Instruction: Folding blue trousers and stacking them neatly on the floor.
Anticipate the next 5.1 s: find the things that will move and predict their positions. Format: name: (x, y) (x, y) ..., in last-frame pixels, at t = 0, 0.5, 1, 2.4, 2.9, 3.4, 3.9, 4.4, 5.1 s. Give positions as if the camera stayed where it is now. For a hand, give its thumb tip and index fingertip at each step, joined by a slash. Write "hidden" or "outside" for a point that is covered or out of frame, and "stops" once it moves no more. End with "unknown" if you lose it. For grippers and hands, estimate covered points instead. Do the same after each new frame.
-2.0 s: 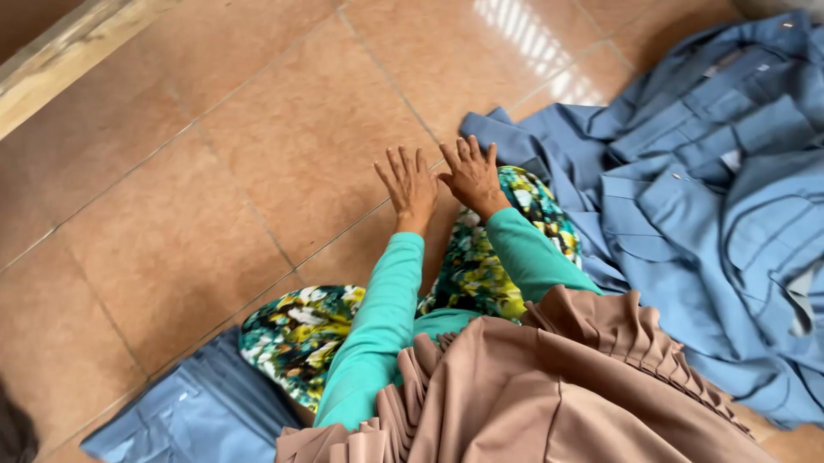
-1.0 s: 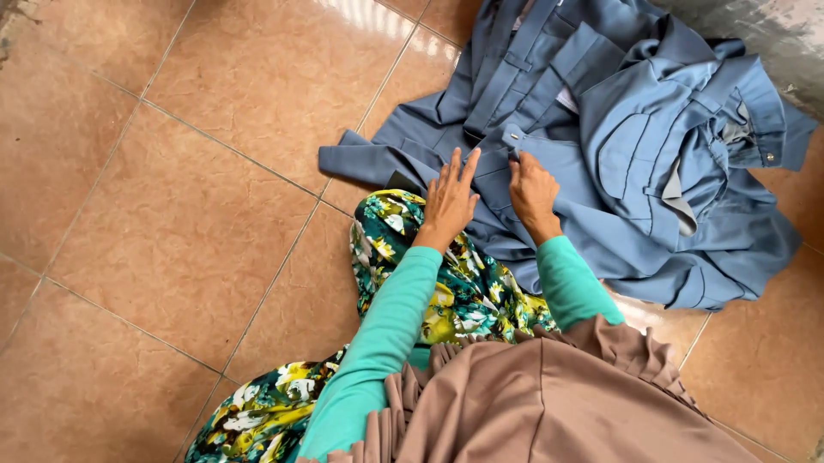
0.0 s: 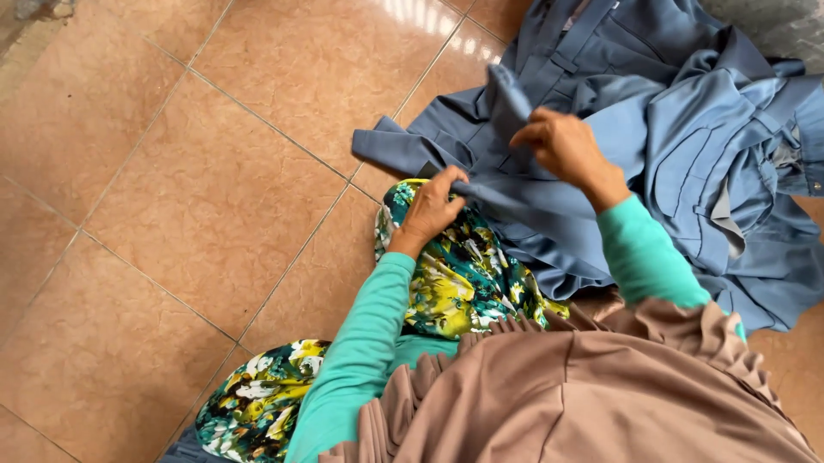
blue trousers: (560, 180) (534, 162) (471, 134) (250, 267) (250, 270) (211, 306) (196, 316) (194, 335) (192, 336)
left hand: (465, 199)/(468, 183) (440, 163)/(441, 151) (247, 99)/(254, 75) (198, 337)/(250, 330) (186, 367)/(206, 368) (208, 354)/(239, 352) (189, 355)/(202, 352) (151, 378)/(165, 387) (162, 387)/(164, 396)
right hand: (533, 144)/(517, 145) (515, 203)/(528, 200) (491, 103)/(517, 95) (252, 321)/(258, 317) (310, 283)/(305, 284) (285, 282)/(268, 283) (293, 219)/(285, 211) (278, 223)/(276, 231) (308, 249)/(314, 251)

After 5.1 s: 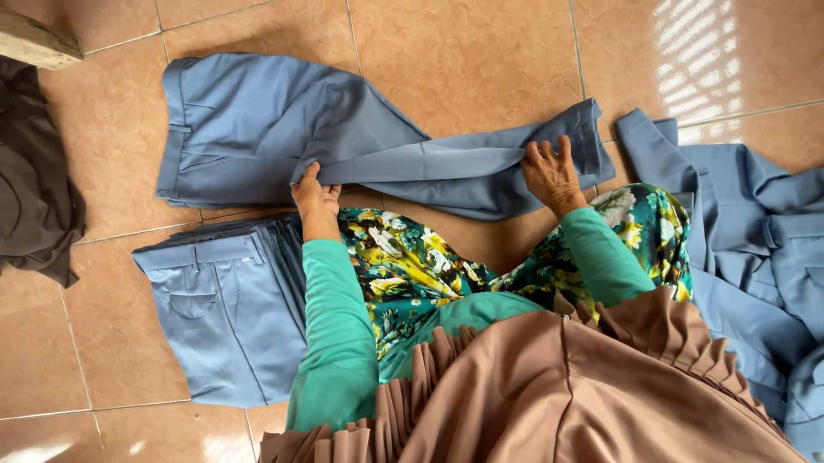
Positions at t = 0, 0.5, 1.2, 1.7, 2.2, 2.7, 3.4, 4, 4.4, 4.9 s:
blue trousers: (380, 144) (387, 139) (388, 92) (377, 137) (379, 136) (482, 126) (399, 130) (435, 125) (521, 107) (489, 113)
left hand: (316, 161)/(303, 168) (381, 163)/(384, 182) (246, 84)/(257, 112) (316, 174)/(308, 194) (413, 172)/(403, 152) (536, 186)/(538, 161) (401, 162)/(389, 165) (440, 182)/(424, 152) (436, 149)/(442, 144) (407, 154)/(407, 155)
right hand: (529, 161)/(533, 166) (624, 156)/(618, 148) (649, 100)/(627, 93) (579, 184)/(575, 167) (559, 144)/(576, 142) (803, 39)/(798, 24) (546, 149)/(558, 130) (595, 130)/(603, 122) (585, 93)/(599, 79) (521, 187)/(530, 150)

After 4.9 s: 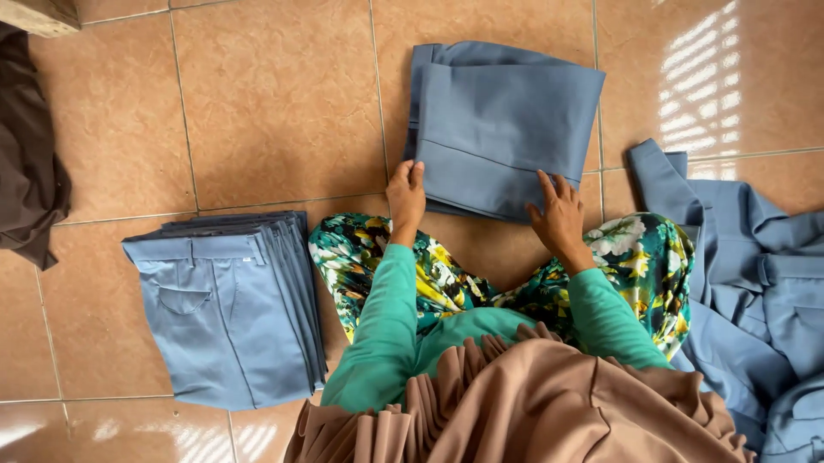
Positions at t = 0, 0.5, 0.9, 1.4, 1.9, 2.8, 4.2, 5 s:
blue trousers: (502, 131) (504, 142) (445, 164) (492, 151) (487, 152) (302, 206) (213, 334) (213, 334)
left hand: (416, 164)/(415, 164) (449, 200)/(417, 193) (430, 189)/(428, 176) (499, 184)/(498, 184) (487, 220)/(477, 218) (256, 302)/(241, 271) (248, 286)/(213, 275) (313, 231)/(287, 210)
right hand: (527, 207)/(539, 172) (523, 232)/(545, 184) (503, 235)/(497, 209) (516, 231)/(536, 221) (512, 238)/(535, 219) (376, 92)/(376, 52) (255, 273)/(219, 254) (321, 223)/(302, 195)

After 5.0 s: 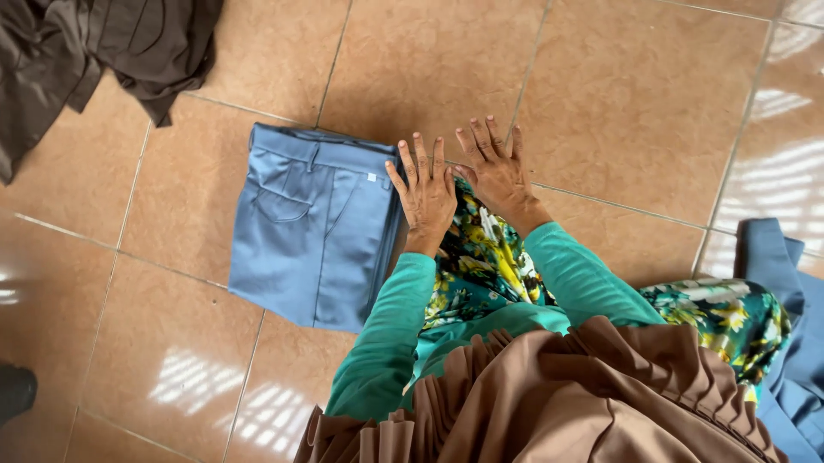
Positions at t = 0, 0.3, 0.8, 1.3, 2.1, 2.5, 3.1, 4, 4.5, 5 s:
blue trousers: outside outside outside outside outside outside outside outside (816, 440) (801, 412)
left hand: (447, 165)/(439, 136) (473, 168)/(464, 138) (572, 195)/(569, 161) (617, 220)/(618, 188) (788, 325)/outside outside outside (800, 313)/(789, 302) (783, 304)/outside outside/(820, 268)
right hand: (454, 163)/(456, 128) (479, 168)/(486, 133) (572, 198)/(590, 165) (615, 220)/(642, 192) (781, 321)/outside outside outside outside outside outside

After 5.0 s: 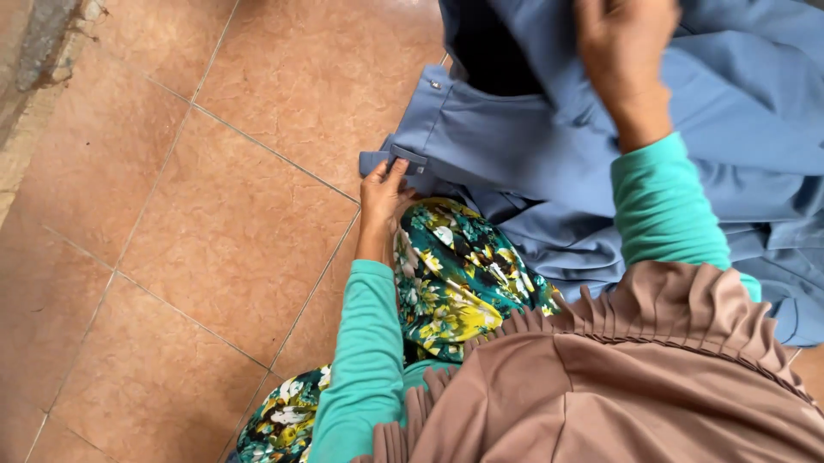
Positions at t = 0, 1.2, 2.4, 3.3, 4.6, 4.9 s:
blue trousers: (592, 122) (532, 132) (329, 228) (307, 274) (253, 286) (274, 289)
left hand: (406, 158)/(404, 158) (298, 207)/(275, 196) (231, 372)/(293, 356) (257, 366)/(280, 368) (200, 406)/(219, 394) (252, 374)/(233, 393)
right hand: outside/(579, 16) (390, 221)/(379, 180) (297, 331)/(288, 327) (346, 298)/(345, 299) (346, 239)/(351, 249) (386, 217)/(371, 208)

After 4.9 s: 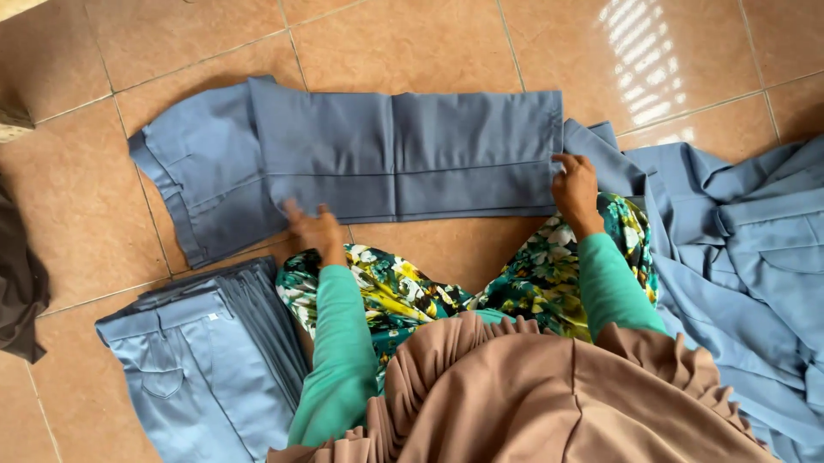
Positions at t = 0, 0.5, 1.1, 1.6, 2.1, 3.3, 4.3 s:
blue trousers: (360, 157) (357, 158) (360, 165) (360, 161) (433, 157) (403, 154) (443, 154)
left hand: (323, 206)/(296, 206) (389, 217)/(386, 210) (390, 227)/(386, 221) (394, 230)/(393, 194) (497, 220)/(506, 201) (417, 213)/(407, 185) (388, 212)/(362, 201)
right hand: (559, 175)/(554, 158) (548, 170)/(566, 148) (537, 183)/(566, 161) (539, 161)/(550, 148) (646, 102)/(646, 82) (530, 159)/(542, 145) (472, 238)/(476, 192)

